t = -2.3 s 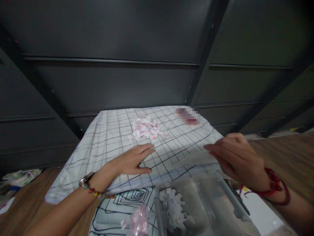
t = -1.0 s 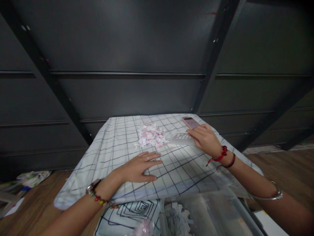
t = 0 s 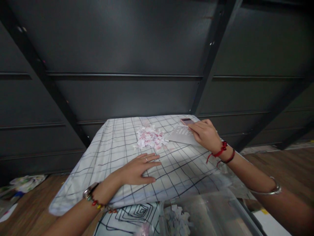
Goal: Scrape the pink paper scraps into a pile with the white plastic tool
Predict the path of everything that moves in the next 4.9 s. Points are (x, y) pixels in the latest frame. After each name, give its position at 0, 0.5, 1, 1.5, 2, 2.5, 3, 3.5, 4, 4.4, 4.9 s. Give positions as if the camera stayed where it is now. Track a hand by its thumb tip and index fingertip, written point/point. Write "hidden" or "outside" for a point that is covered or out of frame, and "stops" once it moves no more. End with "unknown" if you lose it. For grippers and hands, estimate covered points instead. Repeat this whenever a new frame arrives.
white slotted plastic tool: (180, 134) (178, 133) (185, 132) (186, 136) (192, 139) (199, 146) (205, 182) (192, 144) (181, 140) (178, 136) (177, 139)
right hand: (190, 129)/(186, 129) (186, 127)/(183, 127) (191, 126)/(187, 125) (196, 131)/(191, 132) (203, 133)/(198, 134) (208, 142)/(204, 142) (224, 175)/(215, 176) (205, 141)/(198, 141) (191, 136)/(186, 136) (187, 131)/(183, 132) (188, 135)/(183, 136)

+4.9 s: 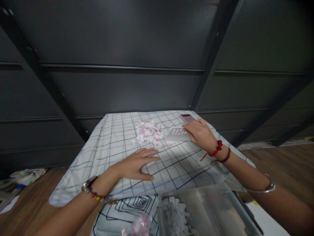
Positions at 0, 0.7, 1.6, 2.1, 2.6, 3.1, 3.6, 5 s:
white slotted plastic tool: (177, 134) (175, 139) (190, 140) (200, 147) (216, 177) (178, 137) (177, 138) (171, 143)
right hand: (187, 130)/(183, 131) (185, 132)/(180, 134) (202, 135)/(196, 135) (215, 144)/(210, 144) (235, 173)/(224, 172) (188, 133)/(183, 133) (186, 134)/(182, 134) (182, 137)/(176, 139)

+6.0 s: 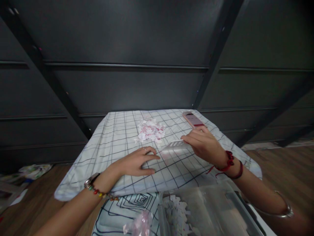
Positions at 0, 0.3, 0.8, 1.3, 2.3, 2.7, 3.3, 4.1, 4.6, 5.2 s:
white slotted plastic tool: (175, 146) (189, 142) (182, 155) (176, 160) (146, 209) (175, 156) (177, 143) (171, 138) (169, 139) (172, 142)
left hand: (155, 174)/(163, 160) (155, 171)/(163, 160) (154, 168)/(160, 158) (140, 181)/(149, 157) (127, 188)/(136, 167) (127, 189)/(136, 167) (142, 164)/(148, 153) stops
right hand: (190, 139)/(182, 142) (201, 139)/(195, 138) (197, 150)/(189, 149) (192, 161)/(183, 159) (175, 212)/(158, 202) (187, 153)/(182, 150) (190, 140)/(183, 135) (187, 135)/(178, 133) (187, 137)/(176, 134) (190, 139)/(178, 136)

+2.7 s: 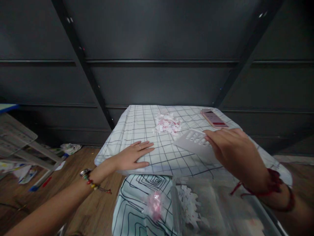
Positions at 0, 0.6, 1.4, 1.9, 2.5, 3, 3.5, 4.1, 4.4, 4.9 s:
white slotted plastic tool: (194, 142) (195, 134) (189, 128) (188, 129) (191, 132) (192, 132) (194, 135) stops
left hand: (147, 165)/(155, 150) (161, 148)/(166, 140) (158, 150)/(163, 142) stops
right hand: (207, 139)/(202, 137) (209, 132)/(202, 127) (206, 127)/(196, 124) (206, 128)/(195, 125) (210, 130)/(197, 127) (209, 130)/(198, 128) (211, 132)/(201, 129) (212, 135)/(201, 132) stops

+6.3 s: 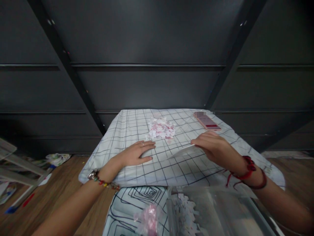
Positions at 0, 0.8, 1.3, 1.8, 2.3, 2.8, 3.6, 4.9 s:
white slotted plastic tool: (184, 151) (203, 181) (189, 138) (188, 136) (187, 136) (189, 135) (195, 136) (187, 137)
right hand: (199, 143)/(190, 147) (229, 168)/(213, 171) (206, 136)/(196, 133) (205, 134)/(193, 131) (205, 133)/(193, 131) (206, 133)/(194, 131) (213, 135)/(202, 131) (207, 137)/(196, 133)

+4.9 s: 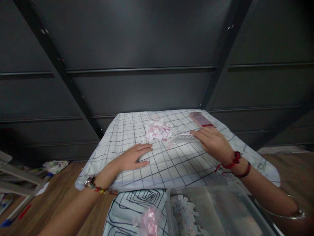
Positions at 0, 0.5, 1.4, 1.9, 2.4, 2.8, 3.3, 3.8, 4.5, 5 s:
white slotted plastic tool: (184, 138) (178, 136) (176, 138) (177, 138) (176, 136) (179, 133) (179, 135) (178, 136) (175, 136) (178, 137)
right hand: (202, 137)/(191, 134) (194, 134)/(184, 133) (193, 136)/(183, 136) (193, 136)/(183, 136) (192, 135)/(183, 134) (192, 133)/(183, 131) (195, 134)/(184, 132) (193, 135)/(183, 134) (191, 135)/(182, 134) (195, 136)/(185, 136)

